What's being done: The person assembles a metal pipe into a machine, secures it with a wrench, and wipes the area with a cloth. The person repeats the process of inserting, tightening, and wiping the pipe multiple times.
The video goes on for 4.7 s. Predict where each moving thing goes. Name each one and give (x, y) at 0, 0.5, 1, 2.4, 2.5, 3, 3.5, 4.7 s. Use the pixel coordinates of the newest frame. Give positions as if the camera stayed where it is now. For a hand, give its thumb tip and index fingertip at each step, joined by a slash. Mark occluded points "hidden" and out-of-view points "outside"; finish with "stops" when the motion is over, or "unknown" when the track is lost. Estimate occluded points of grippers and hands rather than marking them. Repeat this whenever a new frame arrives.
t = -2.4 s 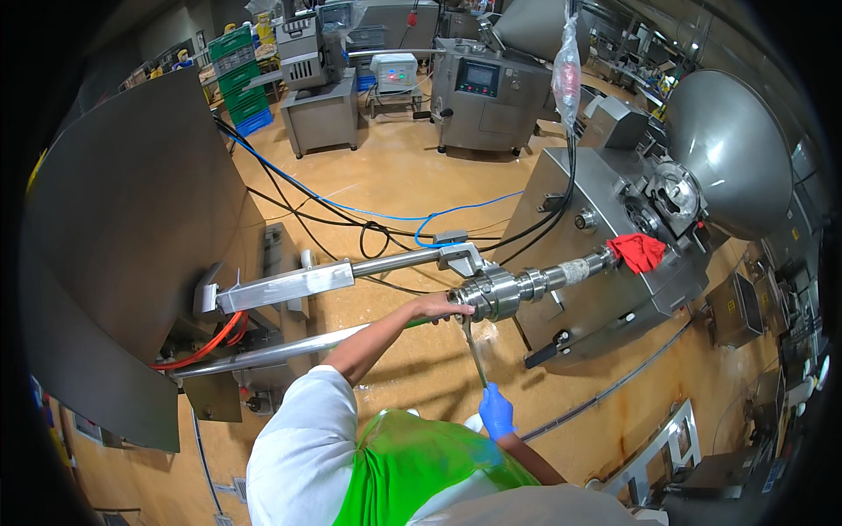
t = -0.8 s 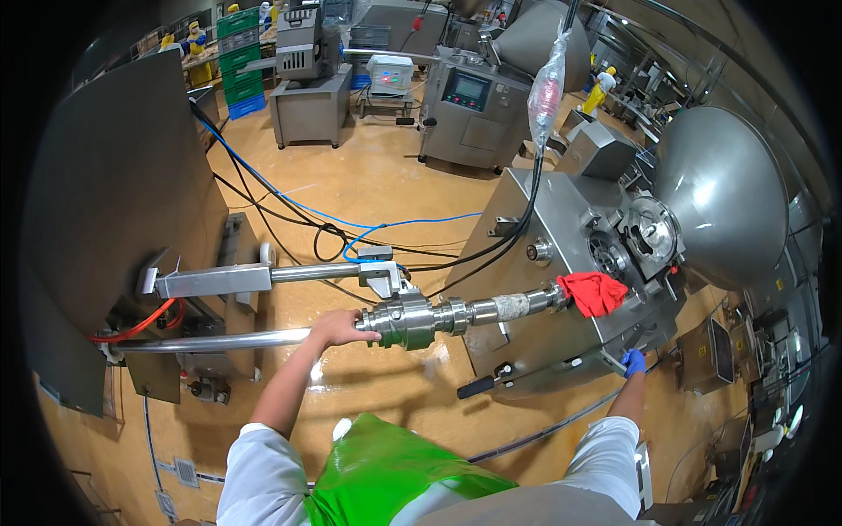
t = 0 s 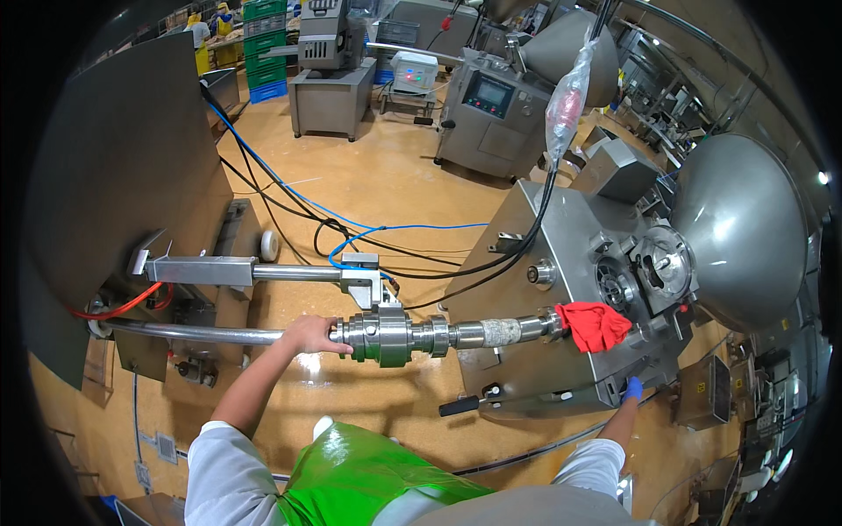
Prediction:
long steel filling pipe: (210, 334) (210, 334) (210, 334) (196, 296) (179, 296) (147, 336) (143, 335) hidden
left hand: (350, 355)/(334, 327) (356, 352)/(340, 322) (235, 395)/(236, 381) (100, 339)/(112, 347) (103, 331)/(113, 350) (98, 325)/(112, 333) (105, 325)/(116, 334) (143, 363)/(143, 355)
right hand: (632, 376)/(629, 380) (634, 377)/(646, 382) (364, 369)/(369, 357) (175, 318)/(187, 303) (157, 316)/(167, 296) (145, 335)/(151, 324) (144, 331)/(147, 323) (145, 316)/(149, 299)

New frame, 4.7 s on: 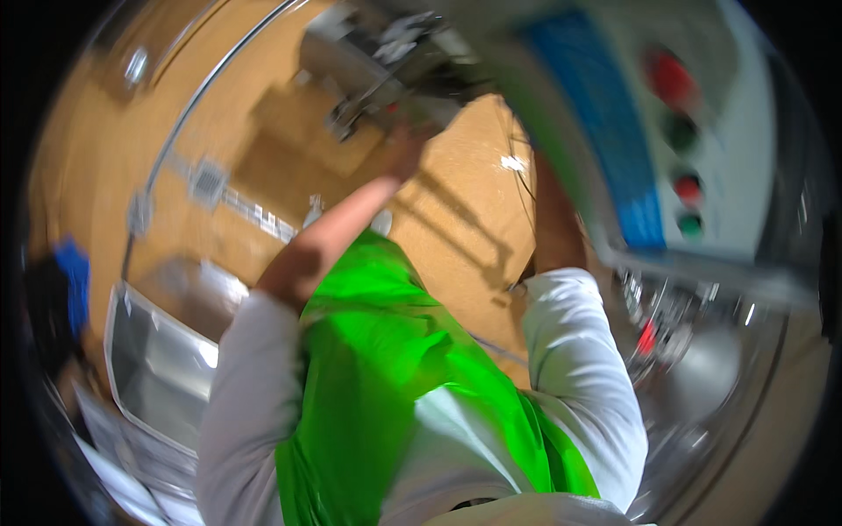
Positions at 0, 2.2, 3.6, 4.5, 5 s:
steel hook wrench with T-handle: hidden hidden (598, 327) (593, 326) (584, 307)
left hand: (430, 130)/(413, 110) (582, 229)/(591, 220) (586, 238)/(589, 220) stops
right hand: (511, 107)/(526, 97) (598, 392)/(605, 386) (592, 344)/(590, 342) (585, 341)/(584, 338) (576, 330)/(576, 327)

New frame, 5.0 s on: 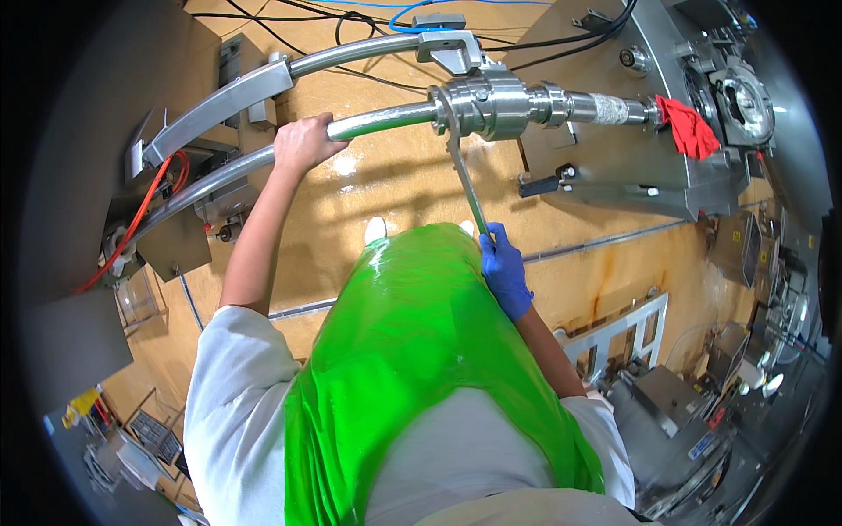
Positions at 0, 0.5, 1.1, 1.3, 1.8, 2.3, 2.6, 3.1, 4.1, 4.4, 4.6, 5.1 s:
steel hook wrench with T-handle: (471, 195) (463, 198) (456, 190) (459, 193) (459, 242) (452, 248) (478, 245) (506, 197) (513, 181) (508, 173) (505, 174) (498, 161)
left hand: (344, 142)/(328, 126) (349, 141)/(333, 130) (346, 143)/(329, 132) (349, 146)/(336, 130) (334, 227)/(332, 212) (366, 251)/(359, 242) (478, 206)/(479, 207) (524, 149)/(519, 154) (525, 138)/(519, 145) (514, 142)/(511, 141) (516, 134)/(509, 143) (511, 132)/(503, 140)
right hand: (484, 239)/(486, 232) (463, 231)/(469, 228) (457, 229)/(462, 221) (461, 231)/(465, 224) (460, 267)/(460, 262) (455, 280)/(454, 274) (480, 284)/(472, 283) (494, 202)/(492, 206) (498, 179)/(498, 180) (496, 173)/(493, 175) (494, 173)/(493, 177) (486, 163)/(483, 163)

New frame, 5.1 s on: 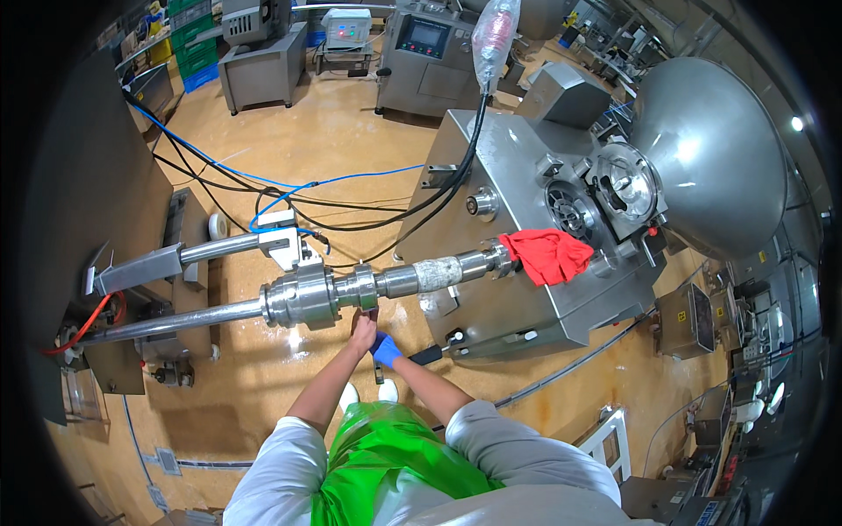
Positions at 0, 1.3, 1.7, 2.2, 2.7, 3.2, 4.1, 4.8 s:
steel hook wrench with T-handle: (374, 339) (381, 350) (422, 383) (297, 407) (220, 325) (217, 314) (214, 291) (235, 241)
left hand: (377, 311)/(374, 318) (377, 310)/(381, 315) (386, 350)/(393, 353) (324, 353)/(345, 387) (293, 344)/(264, 283) (292, 337)/(267, 290) (292, 334)/(270, 293) (293, 343)/(273, 281)
right hand: (365, 341)/(364, 342) (374, 350)/(375, 354) (457, 400)/(451, 387) (332, 433)/(321, 402) (230, 300)/(229, 295) (228, 288)/(227, 281) (222, 250)/(222, 257) (220, 144)/(229, 157)

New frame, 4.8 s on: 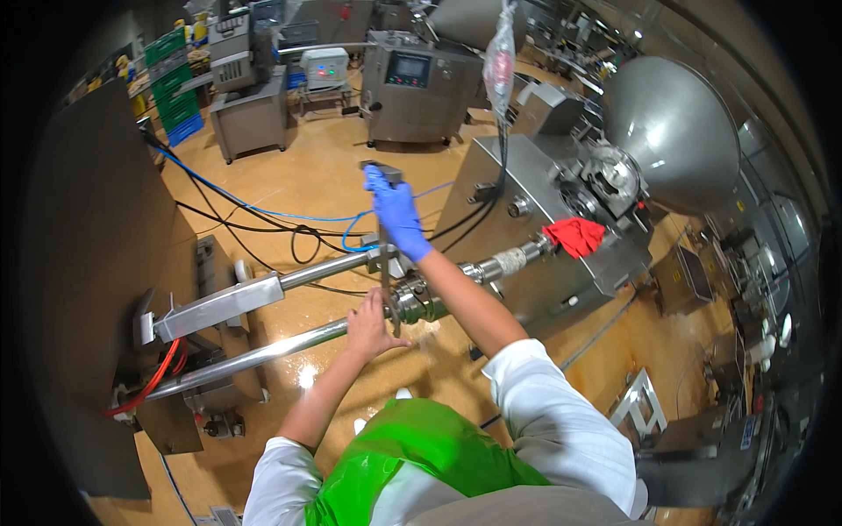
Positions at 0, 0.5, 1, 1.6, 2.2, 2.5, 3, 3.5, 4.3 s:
steel hook wrench with T-handle: (384, 250) (514, 248) (604, 311) (459, 317) (453, 339) (448, 347) (451, 350) (451, 358) (439, 364)
left hand: (407, 342)/(380, 293) (403, 314)/(393, 316) (355, 343)/(333, 303) (463, 273)/(477, 302) (310, 366)/(291, 328) (268, 354)/(261, 350) (278, 362)/(270, 352) (274, 367)/(264, 356) (270, 360)/(260, 352)
right hand: (368, 168)/(364, 181) (538, 193)/(520, 209) (613, 255)/(607, 258) (469, 386)/(465, 383) (468, 373)/(468, 375) (466, 381)/(466, 384) (478, 386)/(479, 386) (471, 393)/(467, 390) (462, 400)/(465, 398)

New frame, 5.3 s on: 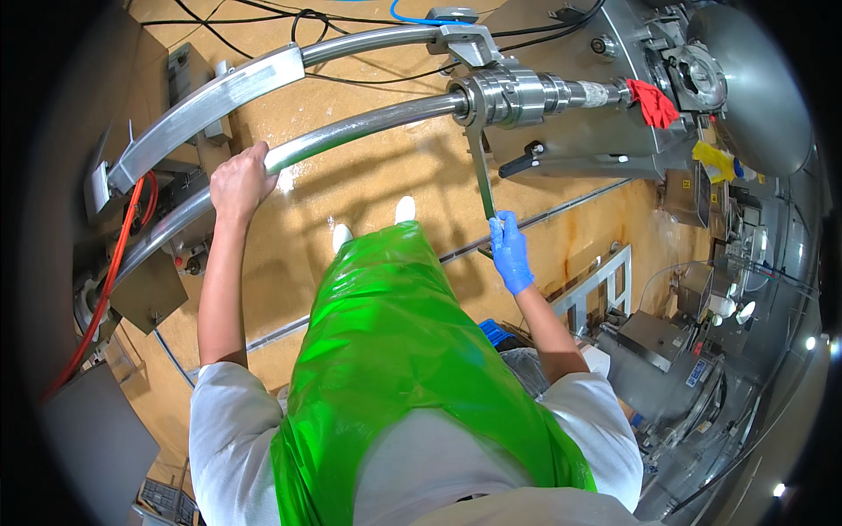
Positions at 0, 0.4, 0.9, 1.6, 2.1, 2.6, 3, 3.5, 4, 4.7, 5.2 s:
steel hook wrench with T-handle: (483, 180) (487, 178) (483, 177) (659, 194) (673, 171) hidden hidden hidden hidden hidden hidden
long steel filling pipe: (274, 160) (274, 160) (274, 160) (274, 160) (274, 160) (274, 160) (274, 160) (274, 160) (191, 147) (188, 266) (205, 291)
white plastic collar: hidden hidden hidden hidden hidden hidden hidden hidden (97, 262) (143, 297) (171, 320)
left hand: (269, 166)/(259, 161) (270, 169)/(258, 160) (266, 166)/(256, 162) (410, 133)/(394, 77) (427, 126)/(421, 76) (369, 249)/(347, 219) (342, 325)/(319, 316) (287, 408)/(275, 403) (211, 393)/(206, 385) (126, 363)/(125, 349) (153, 383)/(145, 361)
right hand: (493, 222)/(496, 220) (494, 219)/(499, 216) (493, 218)/(496, 215) (634, 216)/(626, 218) (672, 175)/(667, 174) (658, 136)/(662, 153) (655, 103)/(664, 101) (241, 282)/(222, 273) (124, 245)/(106, 233) (157, 314)/(155, 300) (174, 333)/(173, 324)

